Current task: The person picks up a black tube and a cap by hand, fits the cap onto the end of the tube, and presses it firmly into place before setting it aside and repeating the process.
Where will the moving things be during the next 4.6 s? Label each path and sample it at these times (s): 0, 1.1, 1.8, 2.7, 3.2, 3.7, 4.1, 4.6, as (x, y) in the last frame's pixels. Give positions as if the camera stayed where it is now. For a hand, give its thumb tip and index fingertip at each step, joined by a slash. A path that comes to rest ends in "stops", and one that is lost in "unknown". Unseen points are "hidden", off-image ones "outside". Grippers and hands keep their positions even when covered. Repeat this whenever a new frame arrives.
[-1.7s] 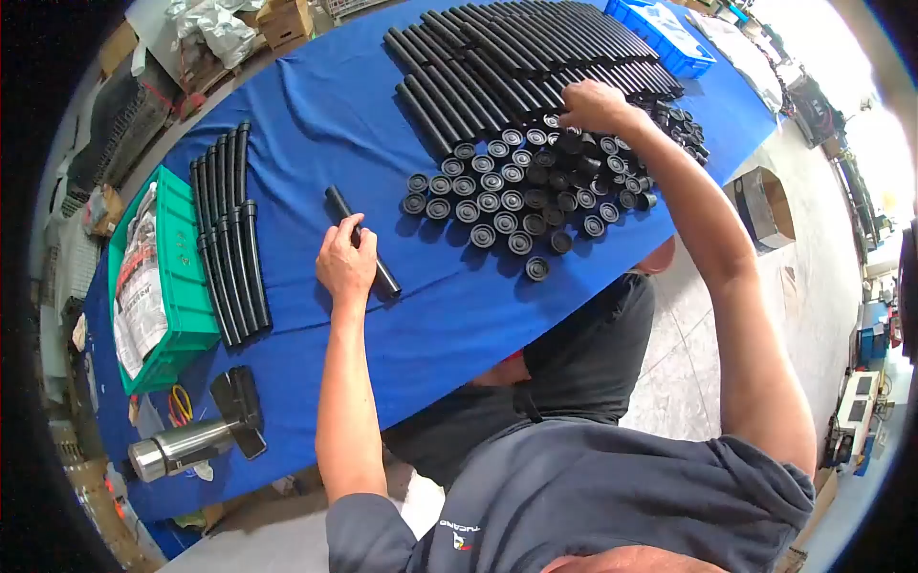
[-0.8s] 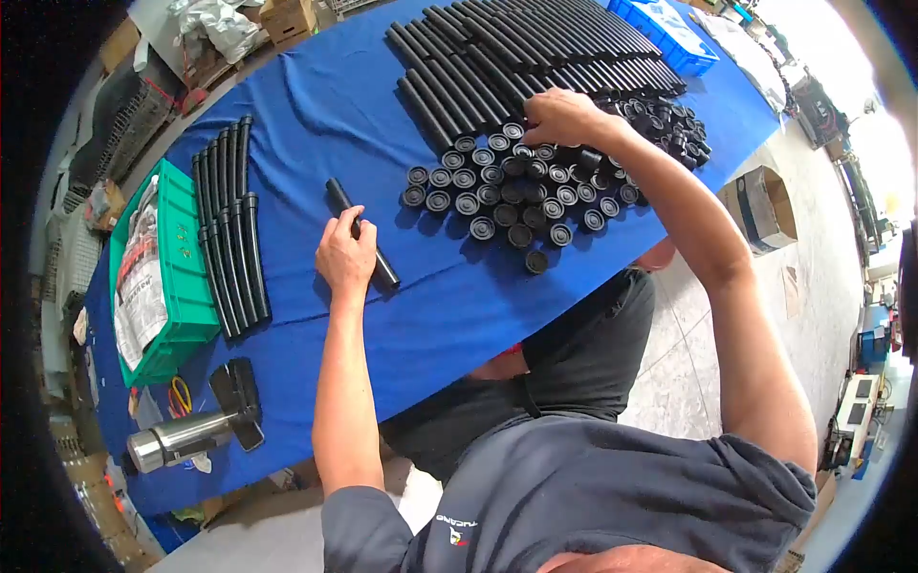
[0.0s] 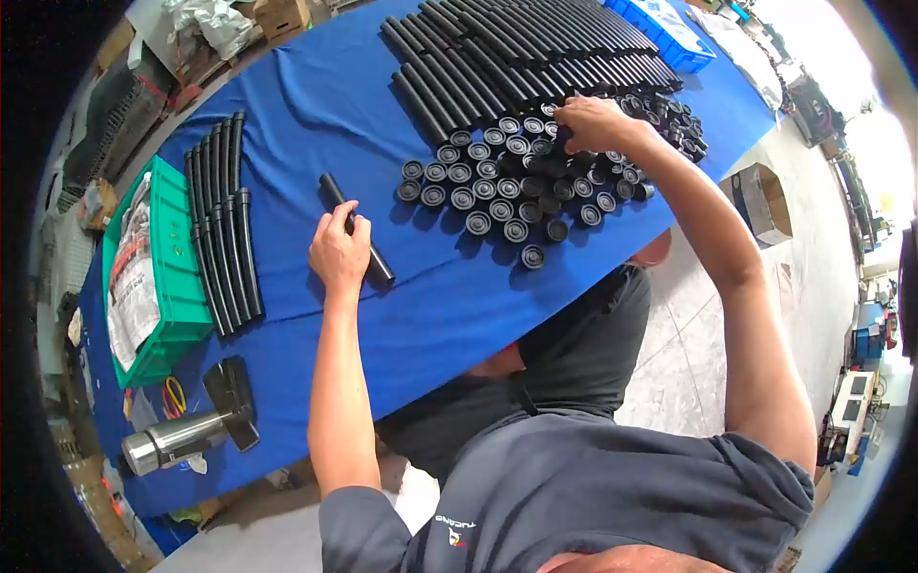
right hand: (575, 147)/(566, 125) (599, 150)/(574, 129) (567, 172)/(570, 171) (574, 116)/(572, 107) (558, 114)/(562, 101) (539, 127)/(538, 112) (563, 129)/(544, 103) (569, 135)/(566, 136)

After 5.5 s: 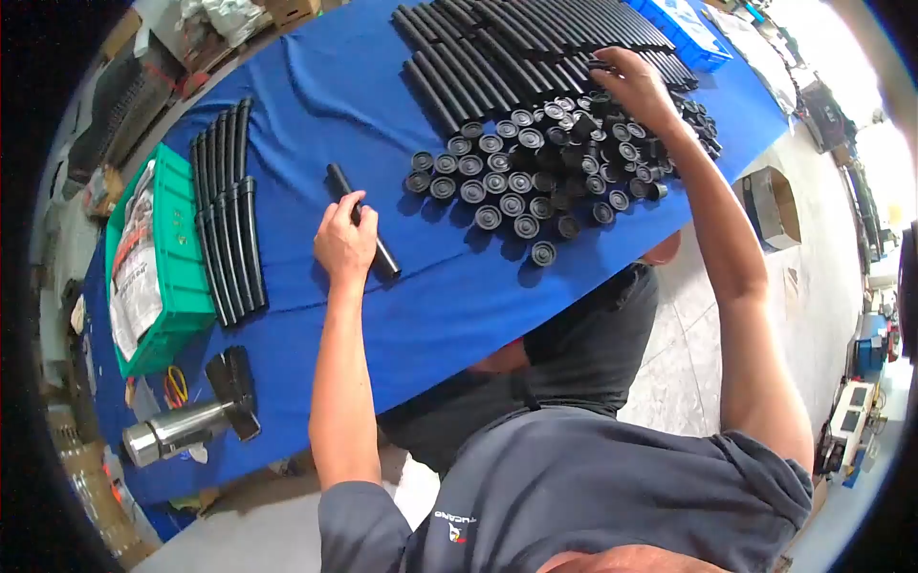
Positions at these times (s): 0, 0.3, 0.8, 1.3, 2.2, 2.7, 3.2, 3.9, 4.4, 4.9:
black tube: (363, 221) (364, 221) (358, 312) (403, 331) (447, 348) (408, 321) (422, 336) (448, 342) (443, 353) (442, 331)
round black plastic cap: (600, 66) (510, 256) (416, 239) stops
left hand: (364, 208)/(361, 195) (367, 207)/(361, 193) (358, 298)/(343, 287) (389, 324)/(376, 314) (429, 376)/(419, 354) (423, 339)/(414, 311) (388, 349)/(389, 363) (439, 361)/(424, 335) (430, 376)/(417, 346) (438, 350)/(416, 323)
right hand: (596, 73)/(596, 54) (525, 275)/(504, 233) (424, 251)/(417, 227) (448, 353)/(419, 306) (471, 362)/(453, 337) (472, 353)/(446, 312) (466, 345)/(447, 323) (476, 353)/(452, 327) (481, 362)/(452, 339) (469, 341)/(444, 315)

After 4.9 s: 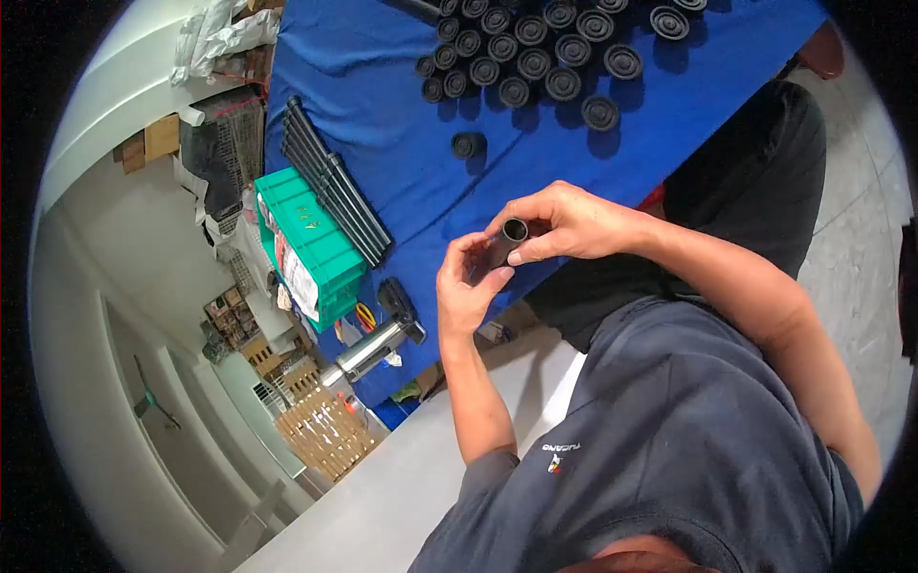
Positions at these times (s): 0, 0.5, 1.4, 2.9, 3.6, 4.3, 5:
black tube: (501, 246) (499, 242) (467, 257) (421, 235) (423, 232) (431, 230) (439, 230)
round black plastic cap: (468, 145) (468, 145) (468, 145) (492, 186) (496, 187) (507, 193) (507, 196)
left hand: (508, 264)/(488, 235) (504, 262)/(491, 239) (468, 255)/(480, 236) (450, 215)/(434, 207) (433, 225)/(421, 208) (444, 223)/(431, 210) (440, 231)/(431, 215)
right hand: (516, 261)/(490, 235) (510, 255)/(501, 231) (492, 259)/(521, 235) (486, 210)/(460, 186) (489, 212)/(469, 184) (491, 218)/(468, 196) (488, 227)/(472, 199)

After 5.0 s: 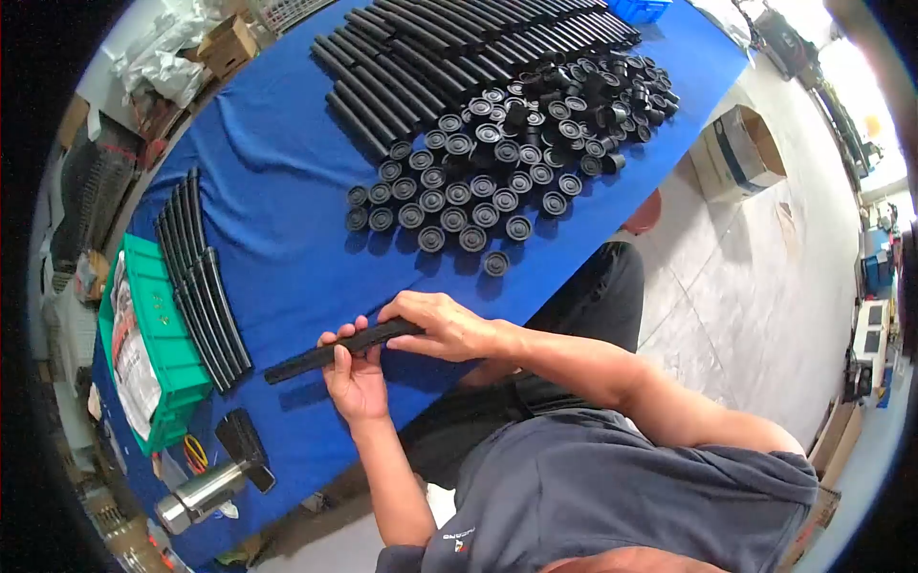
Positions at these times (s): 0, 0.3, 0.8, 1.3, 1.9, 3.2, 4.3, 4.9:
black tube: (341, 348) (344, 349) (338, 341) (299, 351) (293, 345) (292, 348) (289, 347) (297, 343)
round black plastic cap: (409, 325) (409, 327) (401, 327) (335, 312) hidden hidden hidden hidden
left hand: (337, 351)/(329, 334) (339, 350)/(330, 334) (325, 348)/(322, 326) (284, 364)/(283, 348) (282, 362)/(281, 337) (291, 357)/(285, 338) stops
right hand: (395, 348)/(385, 320) (397, 348)/(388, 322) (394, 349)/(382, 320) (336, 335)/(324, 314) (337, 336)/(322, 316) (338, 342)/(320, 317) (339, 342)/(309, 324) (338, 342)/(323, 322)

